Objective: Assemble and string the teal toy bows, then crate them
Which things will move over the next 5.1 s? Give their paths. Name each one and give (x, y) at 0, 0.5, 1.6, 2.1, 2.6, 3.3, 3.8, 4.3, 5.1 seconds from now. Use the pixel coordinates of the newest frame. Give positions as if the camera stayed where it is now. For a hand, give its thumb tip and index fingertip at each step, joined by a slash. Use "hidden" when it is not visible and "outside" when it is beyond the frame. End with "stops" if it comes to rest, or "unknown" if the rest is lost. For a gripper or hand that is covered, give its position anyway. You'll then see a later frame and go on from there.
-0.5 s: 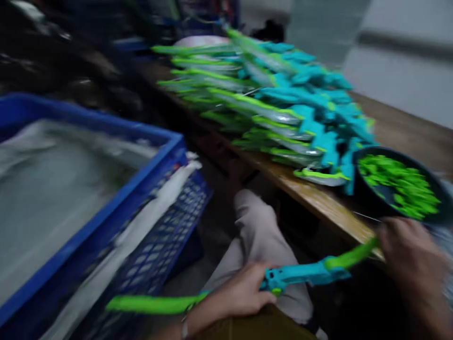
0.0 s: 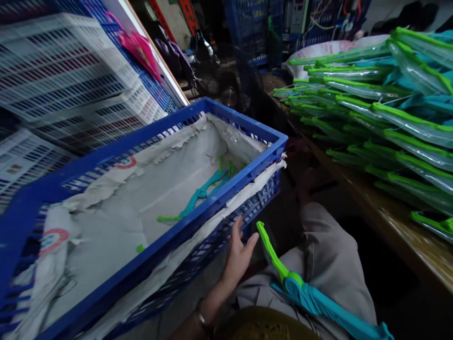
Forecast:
teal and green toy bow: (359, 331) (378, 333) (364, 330) (364, 313) (306, 264) (293, 265) (307, 273) (267, 311) (277, 307)
white bowstring: outside (359, 251) (260, 262) (259, 264) (361, 294) (380, 311) (400, 321) (300, 227) (365, 309)
left hand: (258, 231)/(244, 218) (255, 225)/(272, 233) (240, 245)/(256, 268) (236, 239)/(277, 238) (282, 234)/(293, 228) (286, 218)/(292, 219) (291, 217)/(296, 221) (269, 231)/(276, 234) (266, 220)/(267, 232)

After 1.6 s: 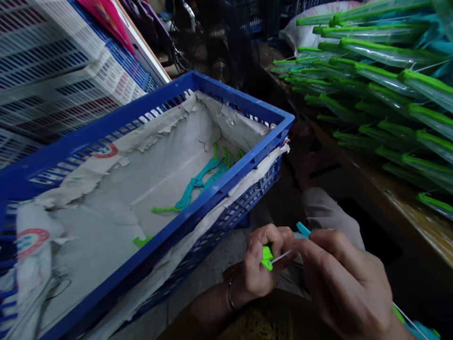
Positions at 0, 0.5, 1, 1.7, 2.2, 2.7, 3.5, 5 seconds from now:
teal and green toy bow: (421, 331) (417, 312) (332, 256) (315, 256) (332, 264) (301, 313) (302, 301) (319, 302)
white bowstring: (282, 256) (281, 259) (406, 289) (435, 308) outside (349, 221) (408, 303) (440, 315)
left hand: (258, 240)/(274, 261) (254, 234)/(295, 228) (301, 224)/(311, 217) (306, 207)/(310, 208) (311, 205)/(313, 209) (297, 225)/(298, 226) (282, 210)/(281, 222) (290, 214)/(283, 229)
right hand: (315, 252)/(296, 250) (303, 244)/(287, 238) (303, 235)/(302, 227) (309, 232)/(316, 223) (330, 220)/(318, 221) (443, 210)/(430, 223) (295, 214)/(286, 215) (300, 222)/(295, 233)

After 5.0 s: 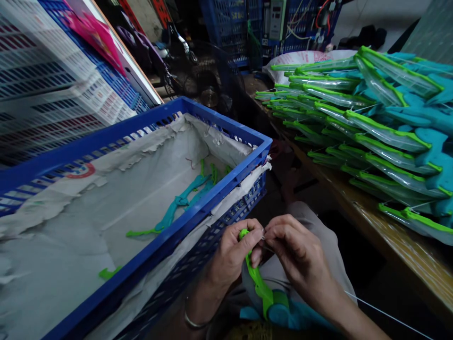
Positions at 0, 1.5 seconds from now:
white bowstring: (375, 309) (363, 301)

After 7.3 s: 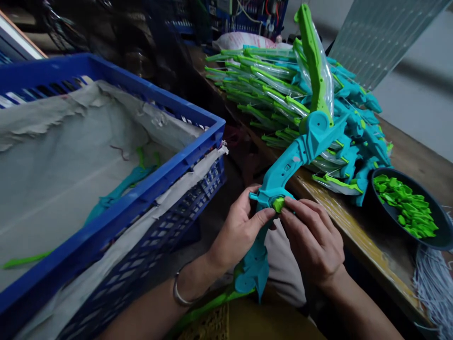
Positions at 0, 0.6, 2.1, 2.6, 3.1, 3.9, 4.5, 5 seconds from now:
teal and green toy bow: (270, 200) (271, 198) hidden (236, 177) (261, 211) (280, 225) (285, 240) (284, 264)
small green plastic cap: (278, 204) (277, 200) hidden hidden hidden hidden (279, 228) hidden
small green plastic cap: hidden hidden hidden hidden (362, 196) (295, 238) (303, 250) hidden

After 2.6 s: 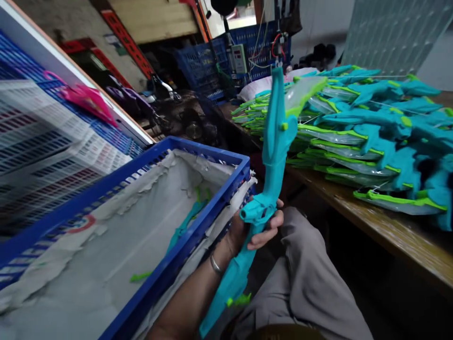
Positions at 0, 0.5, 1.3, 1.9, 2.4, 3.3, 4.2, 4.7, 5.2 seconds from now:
teal and green toy bow: (259, 212) (290, 244) (315, 260) (318, 281) (323, 314) (337, 330) (338, 316) (350, 319) outside
small green plastic cap: hidden hidden hidden (309, 266) hidden hidden (341, 330) (350, 330) outside
small green plastic cap: hidden (415, 226) (330, 280) (337, 300) hidden hidden hidden hidden hidden
left hand: (269, 200)/(282, 205) (292, 233)/(310, 244) (314, 237)/(323, 260) (316, 256)/(319, 276) (335, 304)/(336, 304) (345, 326)/(351, 318) (350, 338)/(341, 322) (355, 330)/(355, 333) outside

